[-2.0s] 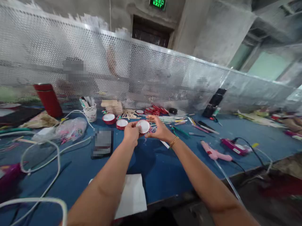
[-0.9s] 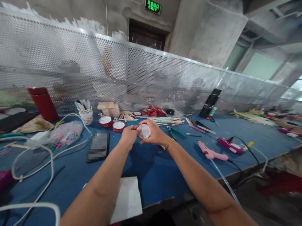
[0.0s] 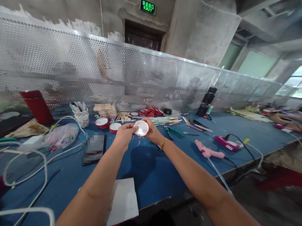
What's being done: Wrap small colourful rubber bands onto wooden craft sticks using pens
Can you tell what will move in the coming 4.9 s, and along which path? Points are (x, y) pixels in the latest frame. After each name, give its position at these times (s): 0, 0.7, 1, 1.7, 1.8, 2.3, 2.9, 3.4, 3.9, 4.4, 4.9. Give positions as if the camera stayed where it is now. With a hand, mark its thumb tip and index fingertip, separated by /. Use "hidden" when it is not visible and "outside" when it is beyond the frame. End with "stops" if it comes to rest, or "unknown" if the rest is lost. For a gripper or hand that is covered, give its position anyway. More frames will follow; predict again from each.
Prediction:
left hand: (142, 126)/(137, 128) (144, 131)/(140, 131) (141, 129)/(137, 129) (145, 135)/(141, 121) (145, 135)/(142, 121) (146, 135)/(142, 122) (146, 135)/(142, 123) (146, 135)/(142, 122) (145, 136)/(142, 122) (135, 127)/(136, 123) (133, 124)/(133, 123)
right hand: (137, 135)/(141, 122) (146, 120)/(147, 121) (146, 120)/(145, 125) (147, 121)/(144, 121) (147, 121)/(144, 121) (147, 121)/(145, 122) (148, 119)/(148, 123) (148, 119)/(147, 122) (148, 119)/(147, 123) (145, 120)/(142, 120) (142, 127)/(142, 127)

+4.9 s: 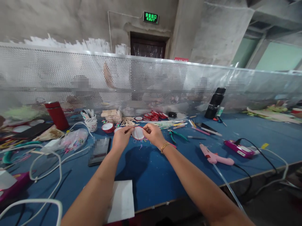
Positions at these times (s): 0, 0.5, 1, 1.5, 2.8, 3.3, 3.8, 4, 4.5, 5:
small red-rimmed white craft drum: (138, 133) (138, 133) (137, 134) (138, 134) (137, 136) (130, 139) (122, 142) stops
left hand: (134, 128)/(135, 127) (135, 128)/(135, 129) (135, 128)/(134, 130) (137, 129)/(135, 128) (143, 144)/(137, 129) (151, 141)/(154, 140) (151, 140)/(153, 142) (139, 138)/(139, 139) (133, 140)/(132, 142) (145, 144)/(143, 149)

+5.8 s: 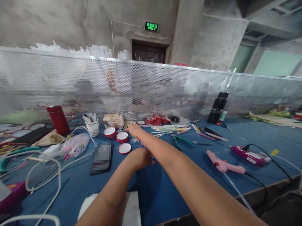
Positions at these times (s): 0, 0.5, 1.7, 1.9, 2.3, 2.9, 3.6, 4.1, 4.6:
wooden craft stick: hidden (138, 122) (157, 138) (153, 139) (152, 139) (153, 139) (153, 139) (152, 142) (152, 142)
left hand: (152, 162)/(153, 160) (147, 150)/(147, 151) (154, 146)/(151, 146) (154, 146)/(153, 151) (157, 147)/(155, 148) (161, 149)/(157, 149) (157, 149)/(155, 149) (158, 145)/(156, 150) (158, 146)/(154, 148)
right hand: (131, 132)/(127, 131) (145, 126)/(143, 123) (163, 129)/(166, 135) (156, 131)/(158, 137) (152, 137)/(150, 138) (154, 135)/(152, 139) (154, 139)/(151, 137) (153, 136)/(150, 137) (154, 135)/(151, 136)

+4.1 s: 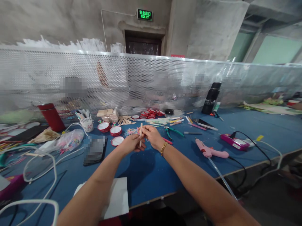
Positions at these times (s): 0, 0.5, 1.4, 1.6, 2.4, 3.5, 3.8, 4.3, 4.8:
wooden craft stick: (141, 134) (141, 134) (137, 144) (137, 144) (135, 141) (141, 147) (142, 146) (141, 144) (142, 143)
left hand: (146, 137)/(144, 142) (146, 137)/(143, 140) (144, 137)/(141, 137) (143, 137)/(140, 139) (141, 133)/(140, 136) (146, 144)/(146, 145) (147, 141)/(146, 145) (146, 137)/(147, 145) (146, 137)/(146, 145)
right hand: (141, 128)/(139, 130) (142, 127)/(140, 129) (140, 131)/(141, 131) (139, 131)/(141, 131) (141, 130)/(141, 129) (145, 136)/(145, 133) stops

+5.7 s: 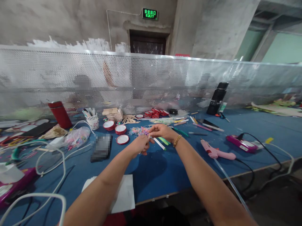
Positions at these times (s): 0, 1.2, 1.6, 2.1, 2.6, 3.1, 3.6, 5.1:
wooden craft stick: (147, 143) (143, 143) (142, 139) (144, 136) (142, 135) (142, 133) (143, 135) (142, 131)
left hand: (152, 136)/(154, 143) (149, 138)/(150, 140) (148, 133)/(149, 138) (146, 138)/(149, 136) (147, 130)/(146, 138) (146, 134)/(148, 133) (150, 129)/(147, 138) (147, 129)/(146, 131)
right hand: (150, 135)/(149, 132) (148, 133)/(149, 130) (148, 131)/(148, 129) (148, 130)/(148, 128) (147, 129)/(147, 131) (152, 123)/(151, 121) (147, 128)/(146, 129) unknown

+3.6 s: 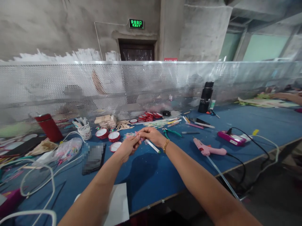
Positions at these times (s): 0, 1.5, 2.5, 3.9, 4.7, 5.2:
wooden craft stick: (136, 141) (135, 137) (137, 140) (143, 147) stops
pink pen: hidden (162, 140) (147, 127) (147, 130) stops
left hand: (142, 135)/(140, 143) (139, 135)/(139, 137) (141, 137)/(139, 136) (146, 139)/(147, 144) (144, 138)/(145, 140) (143, 137)/(144, 139)

